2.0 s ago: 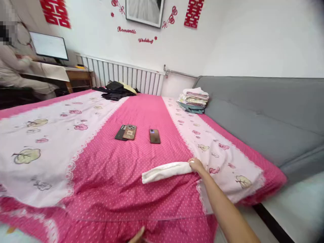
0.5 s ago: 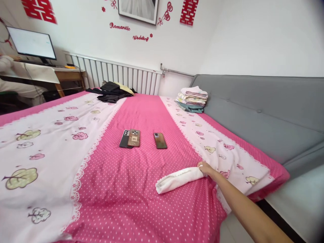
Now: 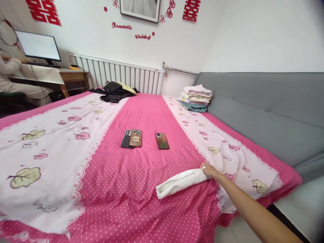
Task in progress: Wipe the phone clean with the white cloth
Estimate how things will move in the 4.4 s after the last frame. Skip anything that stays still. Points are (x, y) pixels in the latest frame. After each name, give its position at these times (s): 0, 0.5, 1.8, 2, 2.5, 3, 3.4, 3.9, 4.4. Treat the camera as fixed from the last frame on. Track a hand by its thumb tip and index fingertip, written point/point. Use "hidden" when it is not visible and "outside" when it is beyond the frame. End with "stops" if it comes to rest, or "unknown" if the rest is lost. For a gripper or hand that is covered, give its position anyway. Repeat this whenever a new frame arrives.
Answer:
white cloth: (181, 181) (184, 179) (179, 131) (171, 126) (162, 135) (165, 146) (171, 149) (172, 134) (169, 135)
right hand: (205, 171)/(200, 169) (212, 164)/(206, 161) (181, 132)/(180, 121) (174, 128)/(171, 120) (165, 136)/(161, 132) (168, 146)/(163, 144) (174, 150)/(168, 147) (175, 135)/(172, 127) (171, 136)/(165, 132)

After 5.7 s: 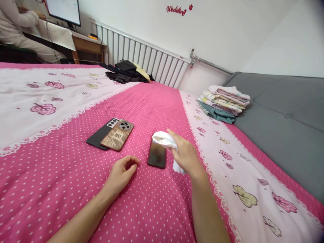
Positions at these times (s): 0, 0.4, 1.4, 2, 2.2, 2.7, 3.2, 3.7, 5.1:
white cloth: (169, 144) (160, 149) (167, 148) (162, 139) (157, 139) (153, 148) (156, 176) (185, 145) (170, 153)
phone with iridescent brown back: (157, 153) (157, 153) (157, 153) (157, 153) (157, 153) (157, 153) (157, 153) (168, 151) (165, 152)
left hand: (137, 166)/(139, 164) (137, 166)/(139, 164) (136, 166)/(139, 164) (136, 168)/(139, 165) (135, 168)/(139, 166) (135, 163)/(137, 162) (135, 163)/(135, 162) (172, 168)/(155, 147) (159, 154)/(155, 157)
right hand: (173, 147)/(166, 131) (164, 154)/(158, 142) (168, 151)/(163, 141) (163, 143)/(164, 133) (159, 143)/(159, 133) (156, 154)/(153, 143) (162, 183)/(152, 170) (186, 144)/(188, 135) (171, 155)/(166, 142)

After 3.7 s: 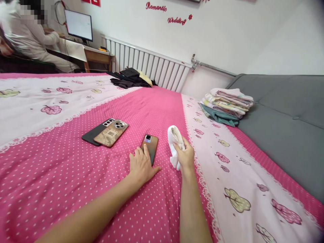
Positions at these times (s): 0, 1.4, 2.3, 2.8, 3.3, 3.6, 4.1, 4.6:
white cloth: (175, 144) (155, 151) (159, 148) (133, 157) (147, 147) (154, 145) (151, 153) (148, 151)
phone with iridescent brown back: (150, 148) (146, 147) (145, 150) (142, 150) (140, 149) (148, 159) stops
left hand: (159, 167)/(145, 146) (146, 151)/(143, 155) (150, 160)/(145, 155) unknown
right hand: (175, 143)/(179, 135) (156, 152)/(152, 141) (158, 148)/(159, 135) (140, 161)/(131, 148) (148, 149)/(146, 134) (158, 150)/(155, 137) (154, 158)/(150, 147) (152, 155)/(147, 146)

